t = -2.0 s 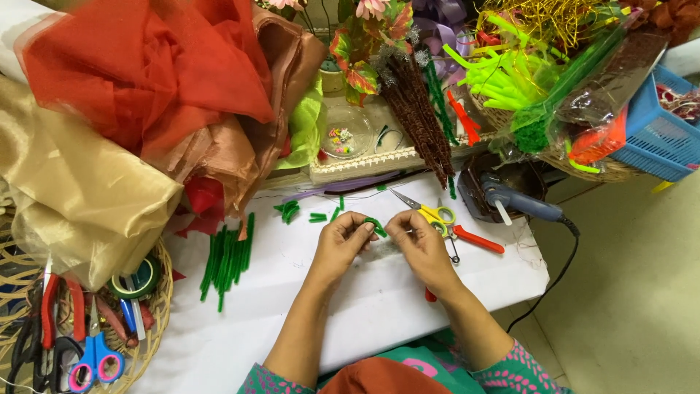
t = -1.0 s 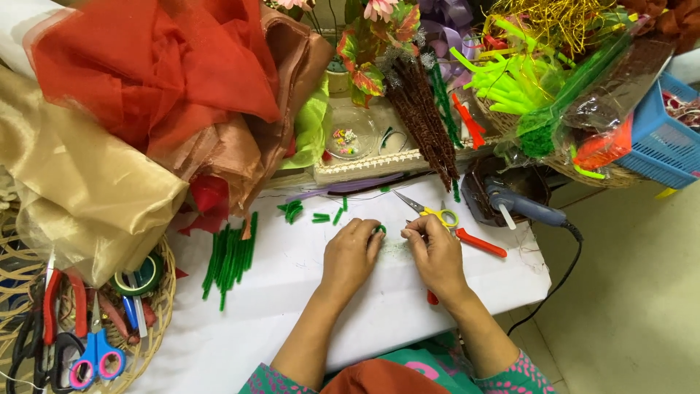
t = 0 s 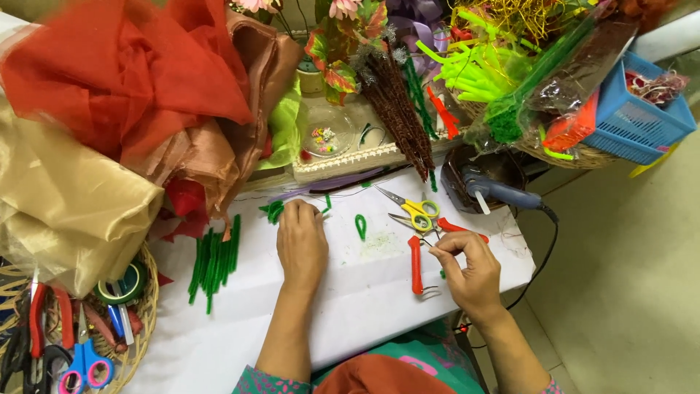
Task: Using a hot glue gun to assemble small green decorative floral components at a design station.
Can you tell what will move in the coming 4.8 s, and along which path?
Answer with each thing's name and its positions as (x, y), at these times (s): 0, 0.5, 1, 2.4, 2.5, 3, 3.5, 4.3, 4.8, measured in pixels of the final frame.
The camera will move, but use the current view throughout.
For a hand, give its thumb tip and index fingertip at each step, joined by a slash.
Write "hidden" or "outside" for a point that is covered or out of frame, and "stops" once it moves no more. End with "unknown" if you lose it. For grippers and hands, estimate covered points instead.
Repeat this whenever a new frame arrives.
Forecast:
green pipe cleaner loop: (360, 227) (360, 227) (355, 207) (362, 215) (362, 215) (362, 215) (362, 215) (356, 203) (362, 208)
blue-gray hot glue gun: (497, 192) (497, 192) (497, 192) (497, 192) (497, 192) (497, 192) (497, 192) (499, 182) (529, 216)
short green pipe cleaner piece: (325, 211) (334, 211) (353, 221) (350, 232) stops
left hand: (317, 218)/(315, 218) (332, 216)/(332, 213) (351, 230)/(349, 225) (384, 261)/(390, 262) (380, 265)/(385, 268) (371, 291)/(368, 298) (345, 260)/(344, 246) (363, 215)/(346, 207) (340, 219)/(344, 219)
right hand: (432, 246)/(441, 253) (373, 243)/(379, 238) (362, 215)/(364, 208) (429, 277)/(389, 252) (421, 293)/(386, 260) (397, 316)/(379, 289) (512, 215)/(519, 201) (515, 192)/(509, 179) (523, 241)/(536, 232)

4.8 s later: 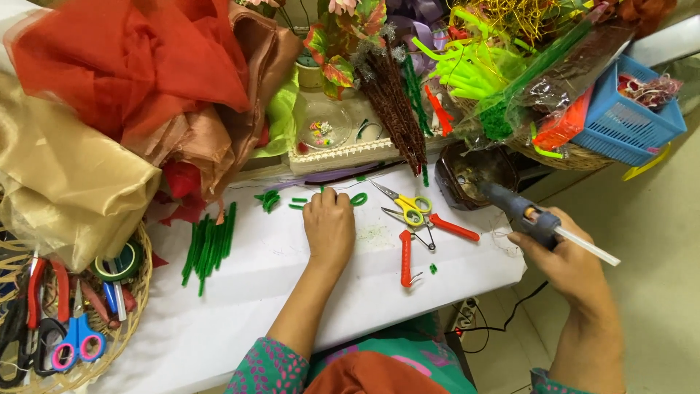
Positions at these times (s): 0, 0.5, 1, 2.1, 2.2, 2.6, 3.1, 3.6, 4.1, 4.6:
blue-gray hot glue gun: (521, 212) (451, 223) (434, 218) (437, 227) (438, 227) (404, 225) (403, 224) (408, 220) (405, 220) (402, 219)
left hand: (336, 210)/(340, 210) (345, 206)/(348, 209) (348, 202)/(346, 200) (342, 211)/(339, 199) stops
right hand: (513, 237)/(526, 228) (449, 247)/(459, 236) (431, 241)/(439, 230) (443, 246)/(446, 233) (442, 249)/(448, 236) (404, 250)/(405, 234) (408, 254)/(409, 240) (403, 247)/(406, 236) (399, 241)/(405, 238) (394, 234)/(405, 236)

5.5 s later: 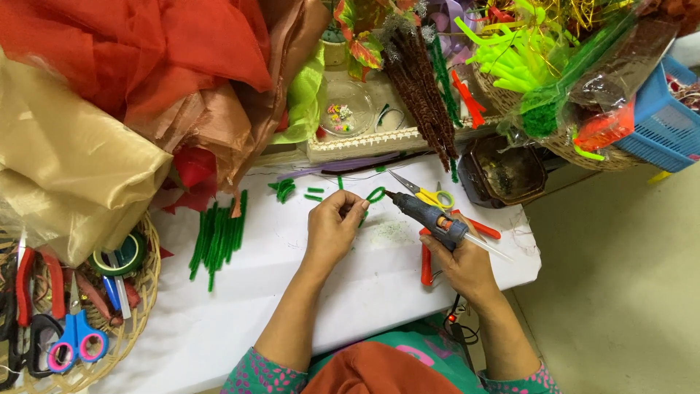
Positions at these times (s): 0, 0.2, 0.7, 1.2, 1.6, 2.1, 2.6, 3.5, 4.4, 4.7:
blue-gray hot glue gun: (430, 218) (430, 217) (429, 217) (430, 219) (428, 220) (427, 220) (427, 222) (429, 219) (414, 222) (416, 220)

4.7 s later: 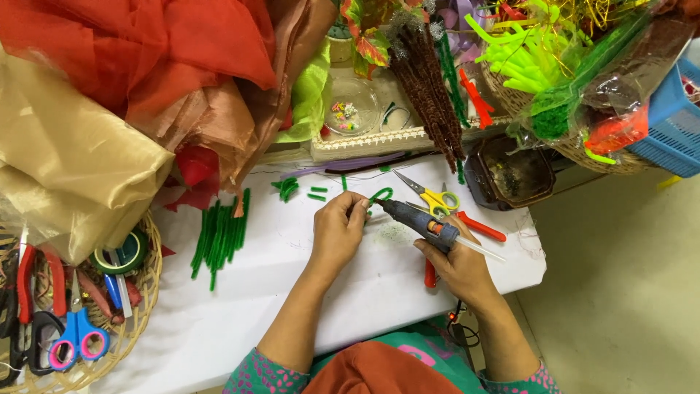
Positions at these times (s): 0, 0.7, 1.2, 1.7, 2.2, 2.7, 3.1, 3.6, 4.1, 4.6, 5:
green pipe cleaner loop: (382, 195) (380, 197) (379, 199) (380, 198) (379, 198) (379, 200) (367, 192) (361, 189) stops
blue-gray hot glue gun: (420, 222) (418, 223) (419, 223) (422, 223) (420, 224) (425, 223) (518, 213) (532, 186) stops
left hand: (363, 202)/(369, 209) (362, 201)/(365, 209) (362, 202)/(364, 208) (362, 201)/(364, 208) (362, 202)/(365, 210) (362, 202)/(363, 209) (350, 198)/(349, 206) (343, 195)/(341, 205) (341, 193)/(340, 201) (339, 190)/(340, 195) (341, 190)/(343, 195)
right hand: (418, 238)/(432, 239) (419, 240)/(432, 240) (419, 242)/(434, 240) (422, 242)/(437, 240) (418, 240)/(434, 239) (423, 242)/(436, 238) (512, 236)/(528, 225) (529, 204)/(540, 181) (552, 197)/(557, 171) (387, 236)/(376, 222) (379, 219)/(382, 217)

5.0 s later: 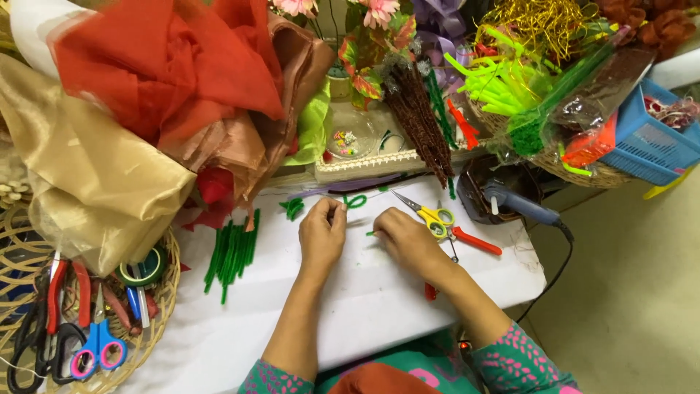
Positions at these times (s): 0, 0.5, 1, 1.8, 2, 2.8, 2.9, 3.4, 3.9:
green pipe cleaner loop: (355, 201) (363, 206) (366, 207) (368, 207) (369, 209) (367, 208) (367, 208) stops
short green pipe cleaner piece: (371, 233) (364, 205) (367, 207) (368, 206) (369, 206) stops
left hand: (341, 206)/(343, 212) (349, 210)/(350, 215) (352, 211)/(352, 216) (356, 211)/(357, 216) (358, 212)/(357, 216) (354, 216)/(354, 219) (354, 216)/(354, 219) (354, 216)/(354, 221) (359, 218)/(356, 225)
right hand: (378, 233)/(380, 231) (379, 198)/(373, 199) (376, 206)/(376, 202) (378, 207)/(380, 201) (379, 209)/(380, 200) (387, 193)/(388, 191) (389, 192)/(385, 192) (383, 201)/(377, 200) (378, 213)/(382, 198)

